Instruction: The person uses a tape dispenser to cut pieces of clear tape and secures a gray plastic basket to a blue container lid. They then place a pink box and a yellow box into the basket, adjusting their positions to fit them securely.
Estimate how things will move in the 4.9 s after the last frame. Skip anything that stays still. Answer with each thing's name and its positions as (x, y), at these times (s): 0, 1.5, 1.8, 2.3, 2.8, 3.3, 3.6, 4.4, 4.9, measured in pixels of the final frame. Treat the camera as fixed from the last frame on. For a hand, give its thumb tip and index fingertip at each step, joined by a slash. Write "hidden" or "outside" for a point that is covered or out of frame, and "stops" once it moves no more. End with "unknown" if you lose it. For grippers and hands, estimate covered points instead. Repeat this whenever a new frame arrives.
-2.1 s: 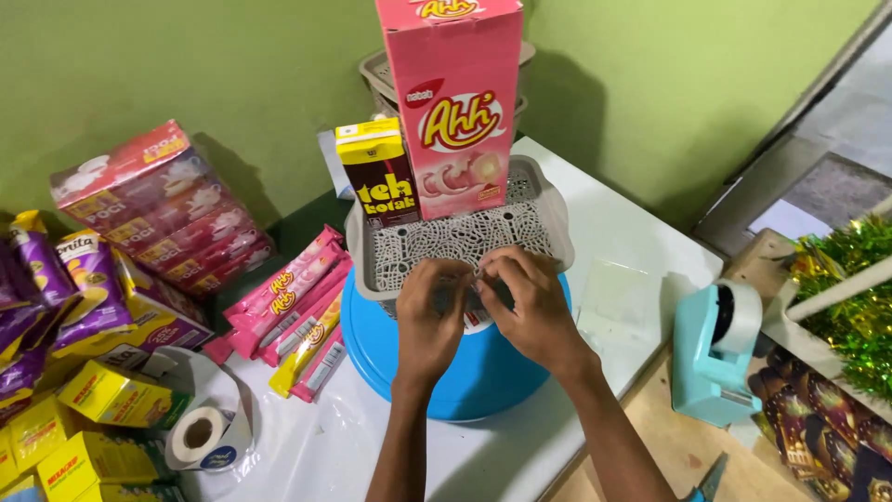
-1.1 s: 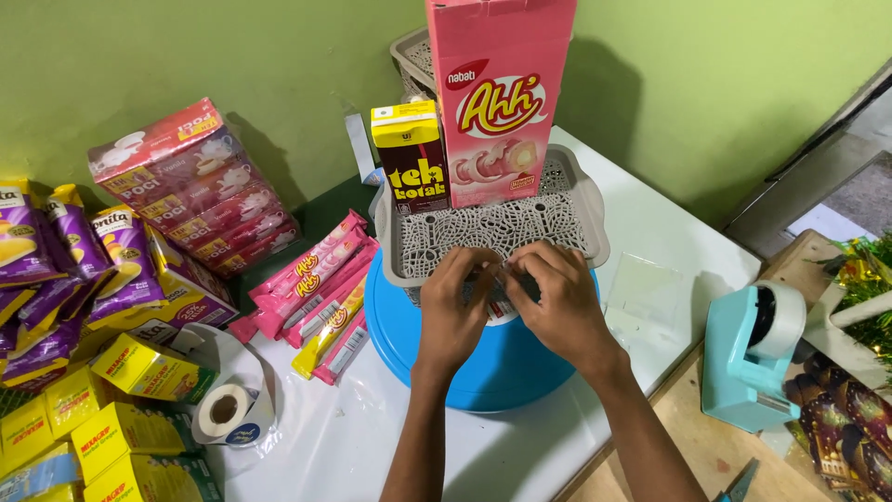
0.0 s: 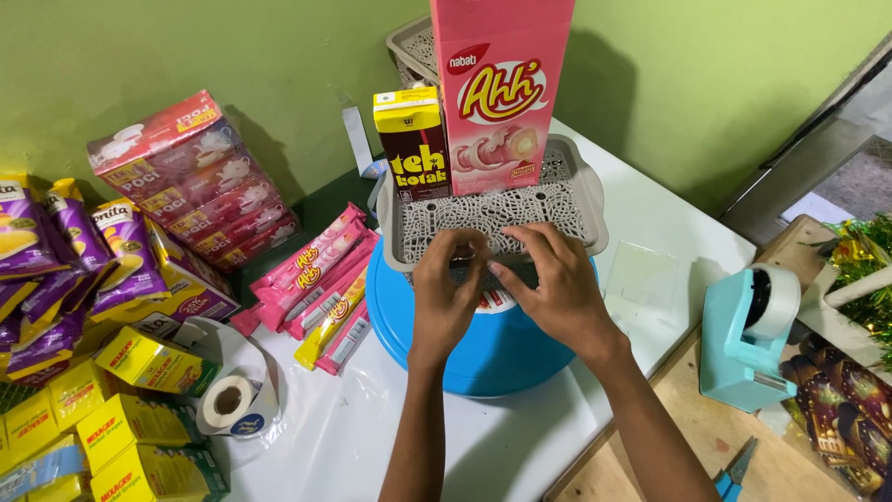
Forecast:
left hand: (482, 252)/(485, 241) (480, 254)/(483, 235) (483, 255)/(489, 233) (480, 260)/(479, 230) stops
right hand: (493, 267)/(502, 233) (486, 271)/(500, 236) (488, 271)/(501, 236) (493, 280)/(500, 247) (480, 275)/(498, 242) (477, 275)/(496, 245) (480, 277)/(495, 239) (485, 238)/(485, 228) (498, 228)/(494, 233)

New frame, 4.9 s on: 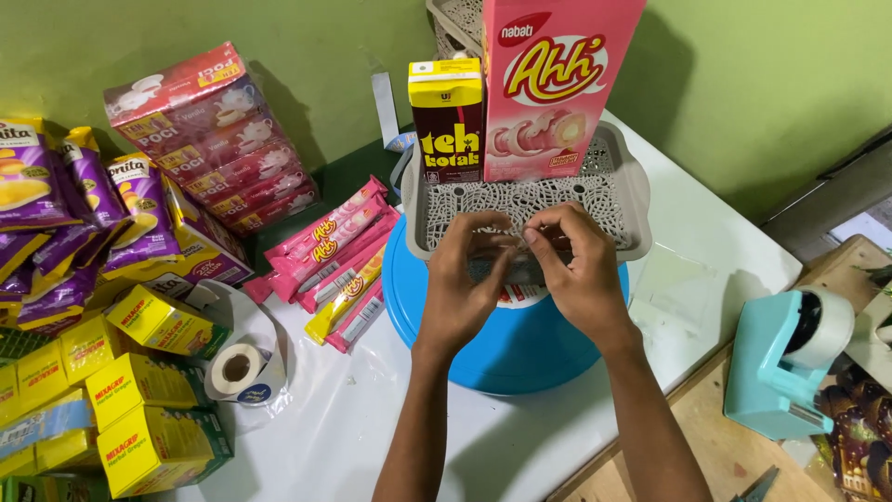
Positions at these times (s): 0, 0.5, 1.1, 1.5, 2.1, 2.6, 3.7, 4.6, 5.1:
piece of clear tape: (517, 243) (527, 234) (520, 233) (523, 230) (476, 142) (485, 142) (487, 122) (490, 132) (494, 132)
left hand: (509, 250)/(508, 220) (444, 217)/(436, 197) (448, 213)/(441, 162) (439, 216)/(463, 203) (444, 213)/(468, 211) (444, 214)/(465, 214) (447, 219)/(462, 211) (443, 216)/(463, 220) (445, 216)/(464, 218)
right hand: (533, 224)/(528, 230) (533, 226)/(533, 225) (527, 226)/(526, 223) (529, 223)/(534, 217) (472, 133)/(511, 156) (483, 133)/(503, 156) (485, 122)/(512, 83) (503, 162)/(490, 131) (513, 160)/(494, 128)

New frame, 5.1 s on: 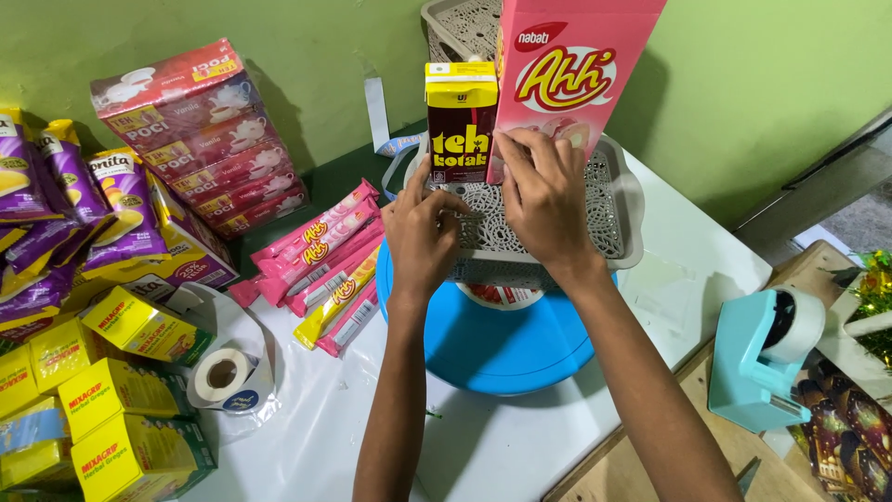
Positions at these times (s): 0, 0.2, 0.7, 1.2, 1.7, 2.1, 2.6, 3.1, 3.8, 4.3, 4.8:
right hand: (513, 163)/(496, 131) (513, 163)/(497, 132) (520, 163)/(515, 125) (514, 174)/(501, 138) (513, 177)/(504, 117) (516, 176)/(509, 120) (509, 183)/(492, 134) (491, 201)/(488, 117) (488, 201)/(482, 126) (490, 199)/(492, 113) (492, 197)/(492, 112)

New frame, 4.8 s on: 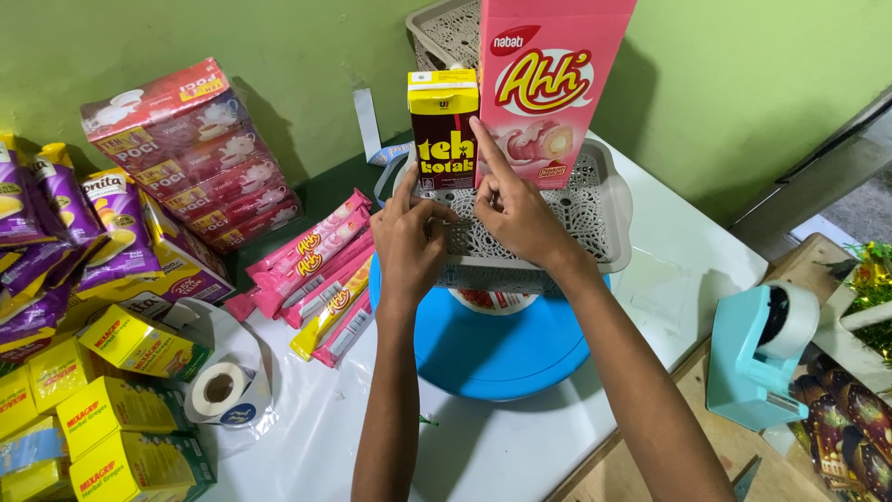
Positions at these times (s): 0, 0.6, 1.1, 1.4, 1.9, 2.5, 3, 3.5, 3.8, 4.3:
yellow Mixagrip box: (141, 469) (141, 469) (141, 469) (141, 469) (141, 469) (141, 469) (141, 469) (133, 491) (138, 483) (164, 482)
left hand: (433, 225)/(454, 227) (434, 223)/(454, 226) (433, 228)/(442, 203) (429, 225)/(437, 198) (508, 279)/(519, 261) (497, 267)/(523, 256) (332, 383)/(323, 372) (154, 499)/(106, 496) (173, 472)/(96, 488) (200, 481)/(117, 497)
right hand: (479, 202)/(474, 118) (487, 192)/(472, 140) (504, 175)/(480, 159) (540, 171)/(518, 179) (576, 267)/(577, 254) (555, 274)/(575, 250) (518, 287)/(521, 267) (174, 485)/(134, 457) (184, 488)/(124, 462) (207, 494)/(141, 426)

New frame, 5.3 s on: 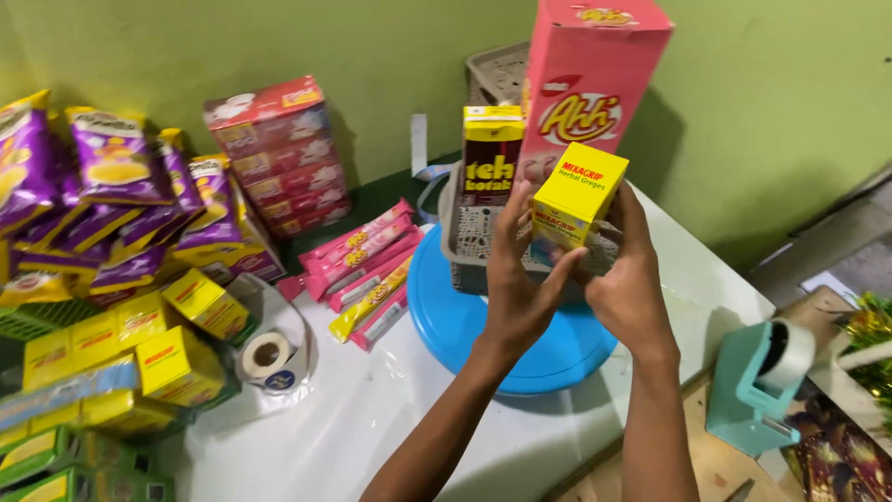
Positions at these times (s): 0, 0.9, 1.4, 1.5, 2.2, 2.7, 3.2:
yellow Mixagrip box: (576, 199) (661, 151) (635, 164) (634, 161) (630, 150) stops
left hand: (584, 249)/(519, 179) (590, 265)/(585, 262) stops
right hand: (557, 259)/(604, 165) (658, 179)/(667, 151) (627, 201)/(643, 175) (627, 194)/(640, 171) (617, 182)/(641, 174) (620, 177)/(636, 176) (616, 183)/(646, 168)

